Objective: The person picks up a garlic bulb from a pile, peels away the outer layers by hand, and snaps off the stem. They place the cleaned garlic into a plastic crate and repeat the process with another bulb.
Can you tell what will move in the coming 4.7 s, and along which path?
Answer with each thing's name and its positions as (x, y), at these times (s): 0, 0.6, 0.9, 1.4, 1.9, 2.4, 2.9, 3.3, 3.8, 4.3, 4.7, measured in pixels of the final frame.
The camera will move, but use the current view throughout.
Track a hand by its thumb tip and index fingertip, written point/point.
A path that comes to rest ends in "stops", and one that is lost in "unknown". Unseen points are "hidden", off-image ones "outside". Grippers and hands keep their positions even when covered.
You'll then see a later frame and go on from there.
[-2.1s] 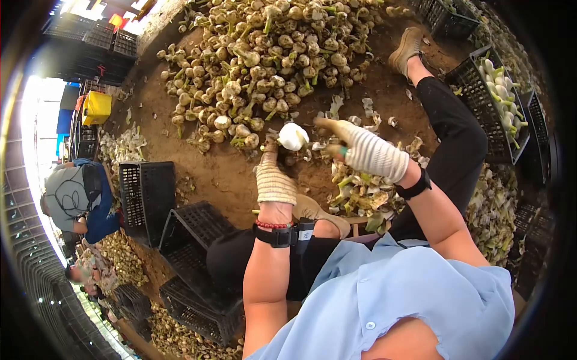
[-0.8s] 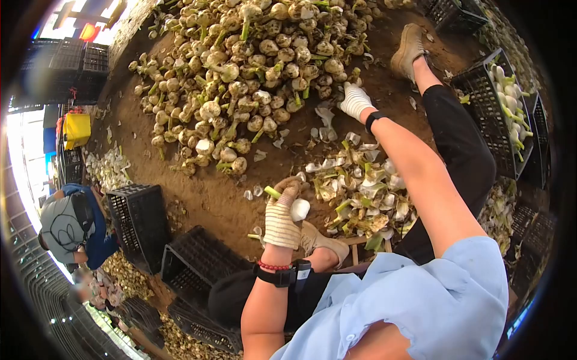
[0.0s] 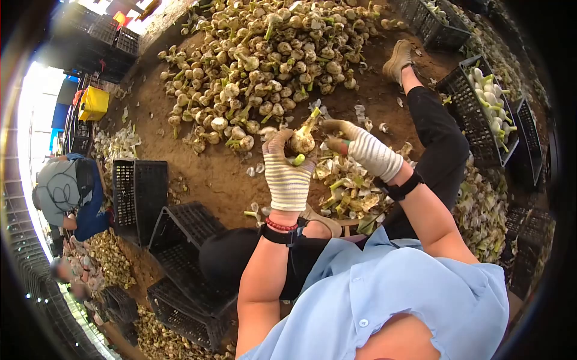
white garlic bulb with green stem: (298, 162) (311, 167) (298, 163) (302, 172) (283, 172) (251, 169) (241, 182) (273, 176) (291, 181) (297, 177) (300, 177)
garlic bulb with pale green stem: (302, 140) (311, 145) (314, 141) (320, 152) (310, 150) (310, 150) (274, 158) (266, 137) (299, 156) (315, 157) (313, 150)
left hand: (312, 155)/(293, 131) (322, 158)/(303, 135) (312, 147)/(301, 132) (305, 139)/(301, 138) (280, 141)/(283, 140) (245, 151)/(237, 144) (222, 162)/(228, 166) (277, 149)/(274, 145) (290, 155)/(277, 144) (296, 145)/(289, 145) (300, 152)/(295, 147)
right hand: (332, 137)/(328, 128) (328, 140)/(321, 128) (333, 134)/(327, 126) (336, 154)/(329, 144) (352, 127)/(344, 125) (335, 142)/(331, 132) (284, 175)/(279, 166) (299, 162)/(285, 155) (306, 150)/(301, 145) (314, 151)/(320, 141) (313, 147)/(319, 141)

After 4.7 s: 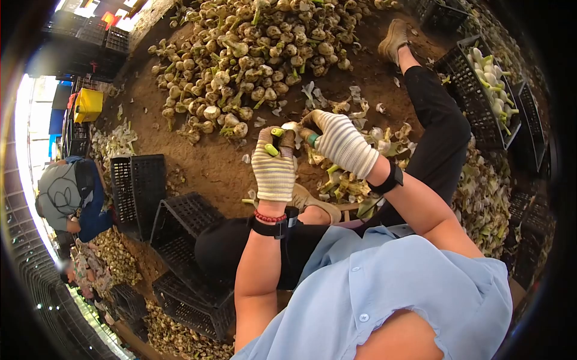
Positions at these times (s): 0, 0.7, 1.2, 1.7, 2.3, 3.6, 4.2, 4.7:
white garlic bulb with green stem: (290, 162) (279, 156) (280, 160) (288, 162) (278, 167) (274, 153) (294, 139) (316, 119)
garlic bulb with pale green stem: (291, 132) (290, 149) (277, 170) (254, 164) (252, 174) (254, 142) (306, 107) (357, 76)
left hand: (289, 135)/(284, 131) (309, 142)/(288, 116) (305, 149)/(288, 117) (268, 125)/(273, 118) (273, 140)/(273, 137) (255, 125)/(259, 123) (279, 109)/(280, 110) (307, 90)/(307, 91)
right hand: (303, 130)/(309, 123) (311, 126)/(296, 116) (308, 130)/(293, 119) (314, 137)/(305, 130) (328, 143)/(320, 134) (295, 133)/(290, 127) (324, 120)/(314, 112) (365, 97)/(353, 91)

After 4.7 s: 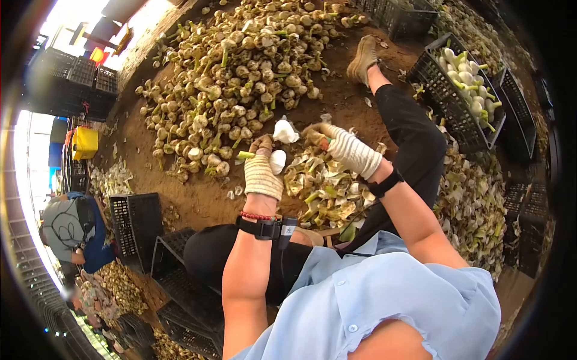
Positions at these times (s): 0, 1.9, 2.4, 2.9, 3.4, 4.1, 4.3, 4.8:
white garlic bulb with green stem: (277, 161) (385, 11) hidden hidden hidden hidden hidden hidden
garlic bulb with pale green stem: (285, 131) (390, 5) hidden hidden hidden hidden hidden hidden
garlic bulb with long green stem: hidden hidden hidden (287, 95) (240, 159) (252, 176) (249, 173) (261, 173)
left hand: (265, 135)/(266, 135) (299, 137)/(293, 127) (240, 158)/(243, 157) (229, 167)/(231, 165) (257, 168)/(237, 150) (272, 185)/(241, 160) (250, 182)/(240, 160) (249, 171)/(247, 164)
right hand: (314, 138)/(305, 131) (387, 6)/(382, 7) (294, 153)/(294, 149) (283, 107)/(296, 96) (248, 153)/(250, 143) (262, 170)/(251, 157) (262, 164)/(253, 156) (271, 183)/(265, 177)

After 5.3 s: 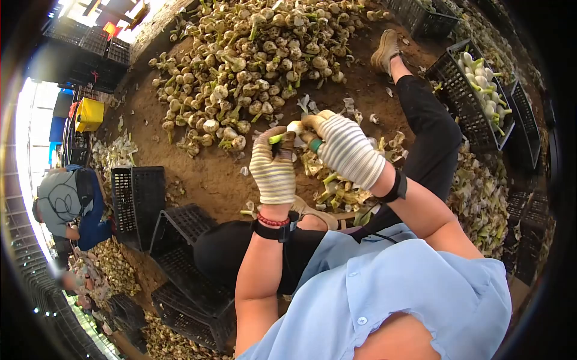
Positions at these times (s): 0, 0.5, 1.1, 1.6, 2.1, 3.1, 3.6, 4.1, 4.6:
garlic bulb with long green stem: (296, 130) (291, 125) (289, 126) (286, 136) (294, 159) (276, 150) (302, 150) (295, 167) (282, 159)
large garlic bulb with stem: (338, 76) (338, 76) (337, 71) (293, 118) (298, 136) (307, 138) (315, 136) (315, 137) (301, 127)
left hand: (288, 138)/(284, 130) (285, 144)/(279, 134) (261, 110)/(275, 108) (312, 133)/(291, 109) (305, 148)/(287, 123) (291, 135)/(284, 123) (316, 146)/(310, 130) (296, 152)/(292, 142) (279, 142)/(271, 131)
right hand: (309, 137)/(307, 123) (340, 116)/(346, 115) (334, 69)/(342, 64) (319, 81)/(298, 89) (308, 129)/(301, 117) (332, 142)/(330, 131) (334, 152)/(328, 135) (344, 120)/(348, 120) (320, 148)/(311, 137)

